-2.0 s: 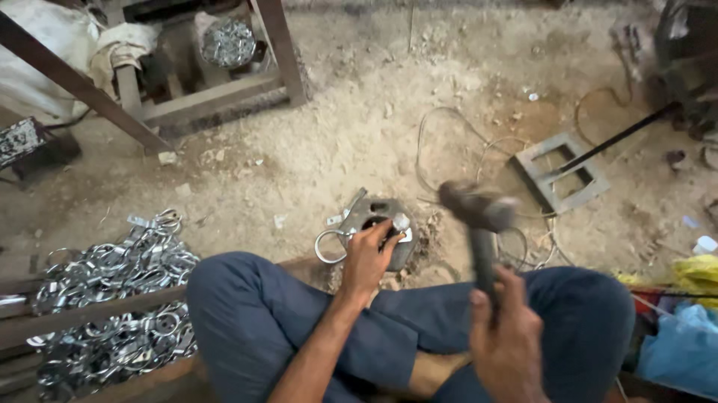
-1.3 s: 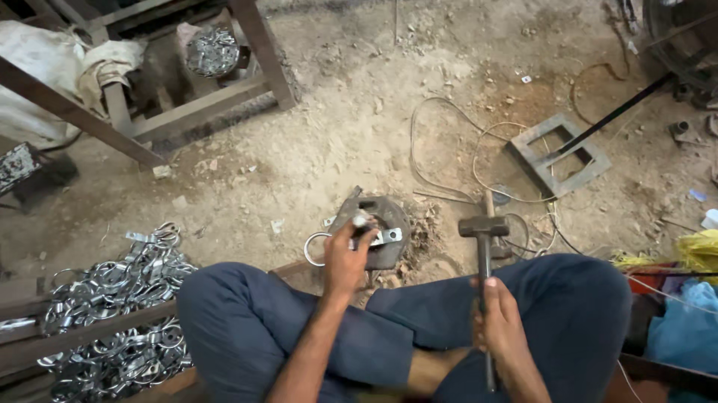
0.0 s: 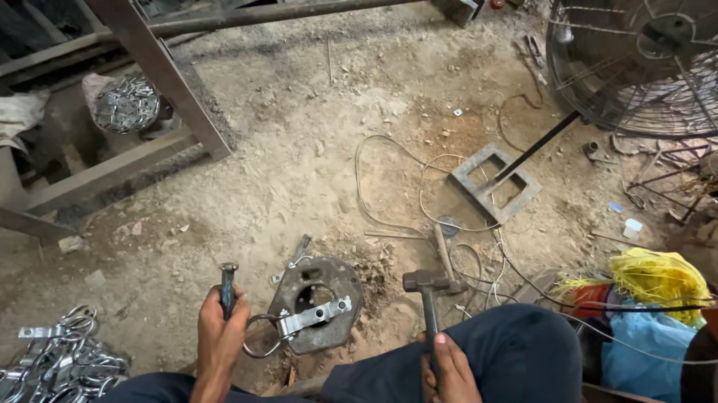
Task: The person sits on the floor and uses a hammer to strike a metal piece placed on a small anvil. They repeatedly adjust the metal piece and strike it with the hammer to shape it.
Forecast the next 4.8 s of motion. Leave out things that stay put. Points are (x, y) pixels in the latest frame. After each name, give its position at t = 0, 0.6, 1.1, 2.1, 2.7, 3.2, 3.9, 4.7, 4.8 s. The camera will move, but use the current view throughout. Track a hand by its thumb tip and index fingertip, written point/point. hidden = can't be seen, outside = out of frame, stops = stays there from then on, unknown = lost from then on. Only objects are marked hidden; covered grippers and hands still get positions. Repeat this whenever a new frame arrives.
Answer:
hammer with dark metal handle: (430, 307) (426, 304) (425, 301) (422, 300) (380, 314) (370, 306) (406, 311) (406, 312) (439, 320)
steel punch with mushroomed head: (228, 289) (214, 279) (252, 294) (294, 304) (312, 302) (313, 311) (319, 302) (316, 319) (316, 323)
shiny metal strap with ring: (301, 321) (301, 321) (301, 321) (309, 306) (275, 328) (267, 337) (275, 326) (275, 336) (278, 341)
left hand: (244, 303)/(242, 297) (225, 290)/(229, 287) (275, 300)/(269, 287) (314, 303)/(310, 292) (323, 309)/(314, 293) (323, 316)/(315, 298) (329, 313)/(310, 287) (330, 326)/(316, 303) (330, 326)/(322, 309)
right hand: (441, 336)/(419, 341) (438, 330)/(415, 334) (435, 325)/(415, 330) (434, 323)/(413, 328) (388, 354)/(401, 357) (381, 359)/(395, 356) (426, 332)/(415, 357) (428, 358)/(401, 363) (451, 361)/(415, 351)

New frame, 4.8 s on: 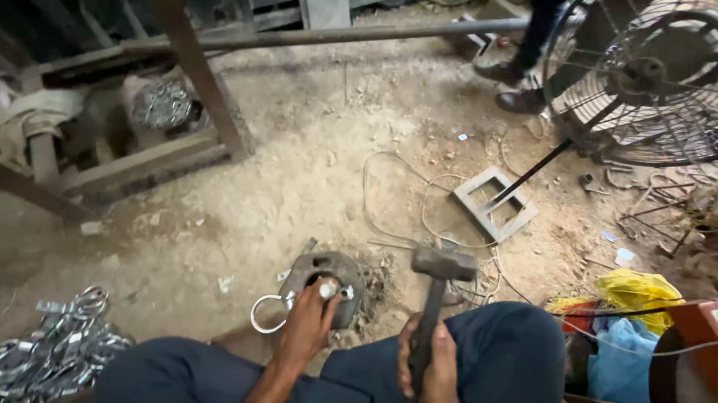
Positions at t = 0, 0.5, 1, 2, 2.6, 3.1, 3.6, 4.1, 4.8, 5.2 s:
hammer with dark metal handle: (435, 293) (412, 293) (385, 294) (357, 295) (532, 319) (405, 300) (413, 309) (402, 277) (423, 295) (416, 302)
steel punch with mushroomed head: (326, 292) (332, 290) (339, 298) (331, 287) (330, 283) (327, 278) (317, 278) (327, 272) (275, 254) (291, 285)
shiny metal strap with ring: (292, 305) (287, 303) (292, 312) (282, 304) (280, 300) (281, 300) (314, 297) (279, 298) (299, 300) (305, 297)
left hand: (338, 296)/(333, 282) (340, 297)/(331, 285) (346, 307)/(339, 298) (336, 297)/(330, 277) (335, 293)/(330, 275) (334, 289)/(328, 272) (329, 285)/(319, 266) (331, 284)/(324, 266) (293, 262)/(294, 254) (275, 312)/(277, 274)
right hand: (443, 327)/(412, 320) (412, 325)/(400, 317) (396, 324)/(390, 316) (361, 325)/(360, 332) (432, 309)/(446, 325) (416, 330)/(405, 353) (425, 335)/(413, 358) (395, 324)/(396, 327) (431, 316)/(418, 336) (424, 316)/(413, 335)

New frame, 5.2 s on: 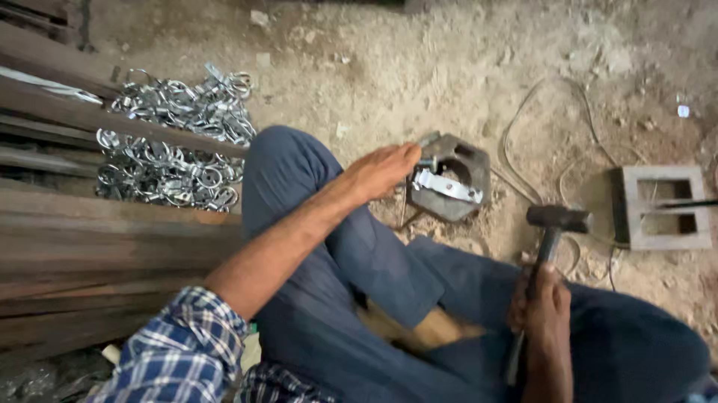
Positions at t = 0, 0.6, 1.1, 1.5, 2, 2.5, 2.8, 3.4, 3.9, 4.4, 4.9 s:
steel punch with mushroomed head: (424, 165) (402, 127) (401, 104) (448, 167) (454, 176) (470, 184) (477, 167) (463, 167) (461, 180) (462, 175) (464, 164)
shiny metal strap with ring: (432, 182) (438, 182) (434, 180) (458, 189) (435, 170) (431, 175) (455, 201) (455, 186) (460, 187) (454, 184) (455, 182)
left hand: (397, 180)/(418, 148) (409, 155)/(396, 137) (410, 119)/(402, 101) (465, 184)/(467, 175) (467, 189)/(469, 180) (471, 190)/(476, 169) (482, 177)/(474, 158) (444, 195)/(457, 158) (446, 189)/(451, 173) (449, 190)/(452, 166) (456, 178)/(449, 162)
right hand: (551, 263)/(522, 273) (551, 261)/(521, 272) (547, 254)/(520, 268) (548, 248)/(520, 263) (544, 251)/(516, 264) (544, 257)/(518, 269) (546, 258)/(519, 271) (543, 258)/(517, 264) stops

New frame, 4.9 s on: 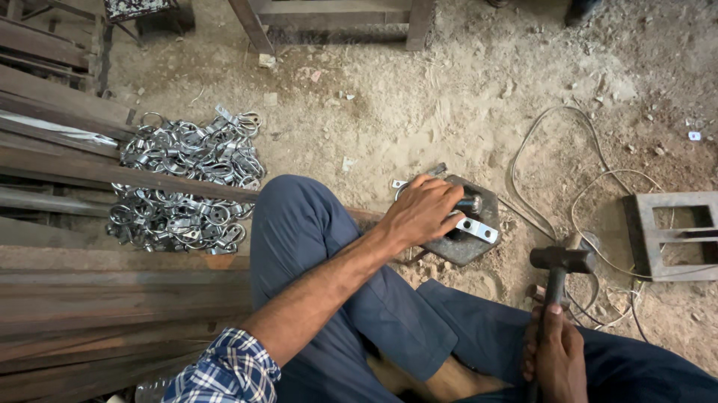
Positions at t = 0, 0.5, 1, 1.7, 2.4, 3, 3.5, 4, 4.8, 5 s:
hammer with dark metal handle: (556, 285) (552, 282) (554, 279) (551, 279) (546, 278) (549, 279) (573, 275) (591, 269) (600, 296) (601, 300)
steel punch with mushroomed head: (469, 204) (414, 144) (453, 184) (461, 199) (467, 207) (489, 214) (497, 223) (498, 224) (471, 195) (473, 201)
shiny metal strap with ring: (461, 223) (445, 214) (454, 212) (475, 218) (473, 219) (435, 207) (433, 208) (434, 210) (489, 220) (492, 222)
left hand: (462, 218)/(454, 202) (420, 161)/(410, 139) (456, 193)/(459, 171) (478, 217)/(480, 204) (480, 221)/(481, 204) (493, 228)/(489, 196) (491, 237)/(498, 213) (493, 237)/(498, 213) (486, 214)/(486, 200) (487, 219)/(489, 207)
right hand: (554, 303)/(529, 319) (551, 303)/(526, 316) (554, 303)/(528, 313) (551, 301)/(525, 314) (547, 299)/(520, 313) (546, 304)/(524, 317) (553, 308)/(547, 309) (544, 301)/(550, 301) (595, 320)/(559, 332) (595, 321)/(560, 329)

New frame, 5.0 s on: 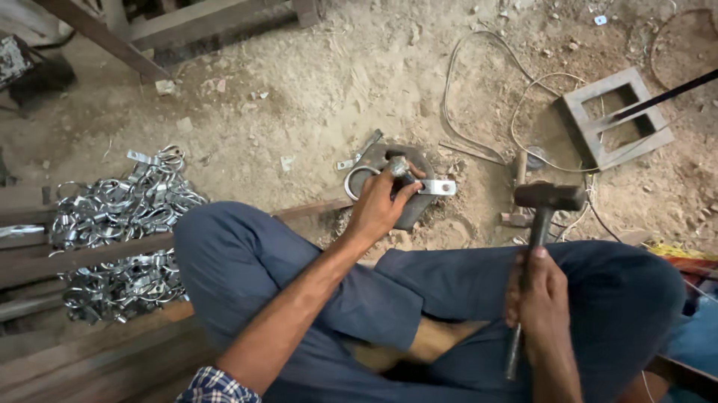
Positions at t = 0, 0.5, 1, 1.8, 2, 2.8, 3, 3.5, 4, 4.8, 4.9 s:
hammer with dark metal handle: (541, 227) (525, 223) (523, 222) (525, 224) (524, 223) (529, 220) (531, 225) (519, 242) stops
steel punch with mushroomed head: (399, 172) (413, 174) (409, 175) (399, 172) (402, 174) (428, 186) (432, 180) (445, 177) (441, 183) (424, 175) (424, 176)
shiny metal strap with ring: (423, 187) (428, 184) (427, 185) (421, 185) (422, 185) (384, 188) (382, 182) (392, 181) stops
left hand: (418, 185)/(416, 173) (430, 182)/(429, 174) (430, 182)/(429, 174) (422, 182)/(418, 171) (424, 184)/(422, 174) (435, 196)/(428, 172) (434, 193)/(430, 170) (433, 194)/(439, 165) (447, 192)/(437, 165) (433, 184)/(420, 160) (433, 184)/(419, 160)
right hand: (540, 250)/(514, 267) (524, 244)/(502, 261) (524, 245)/(500, 260) (526, 245)/(501, 260) (524, 245)/(500, 260) (522, 261)/(520, 263) (478, 247)/(499, 235) (521, 270)/(499, 287) (527, 265)/(505, 277) stops

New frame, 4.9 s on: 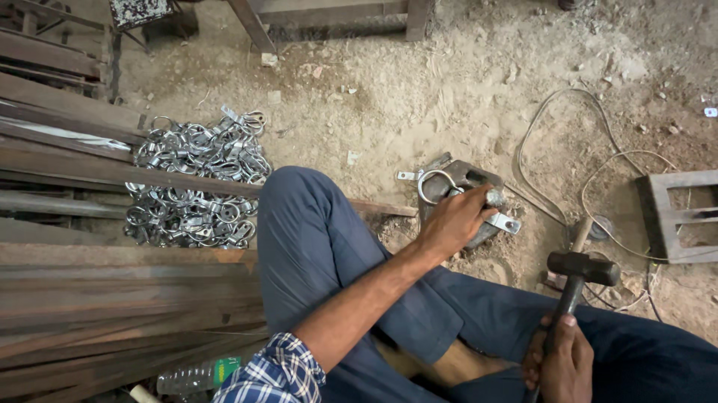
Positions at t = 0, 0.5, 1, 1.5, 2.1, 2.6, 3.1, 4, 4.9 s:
steel punch with mushroomed head: (491, 199) (481, 186) (472, 181) (472, 181) (454, 169) (444, 171) (479, 193) (490, 201) (501, 211)
shiny metal strap with ring: (458, 195) (479, 211) (480, 212) (480, 211) (474, 209) (471, 205) (487, 213) (489, 215) (449, 198)
left hand: (498, 210)/(491, 183) (483, 192)/(475, 171) (482, 190)/(471, 174) (486, 190)/(477, 180) (479, 178)/(469, 175) (465, 178)/(456, 173) (491, 207)/(478, 194) (489, 212)/(489, 190) (497, 222)/(501, 197)

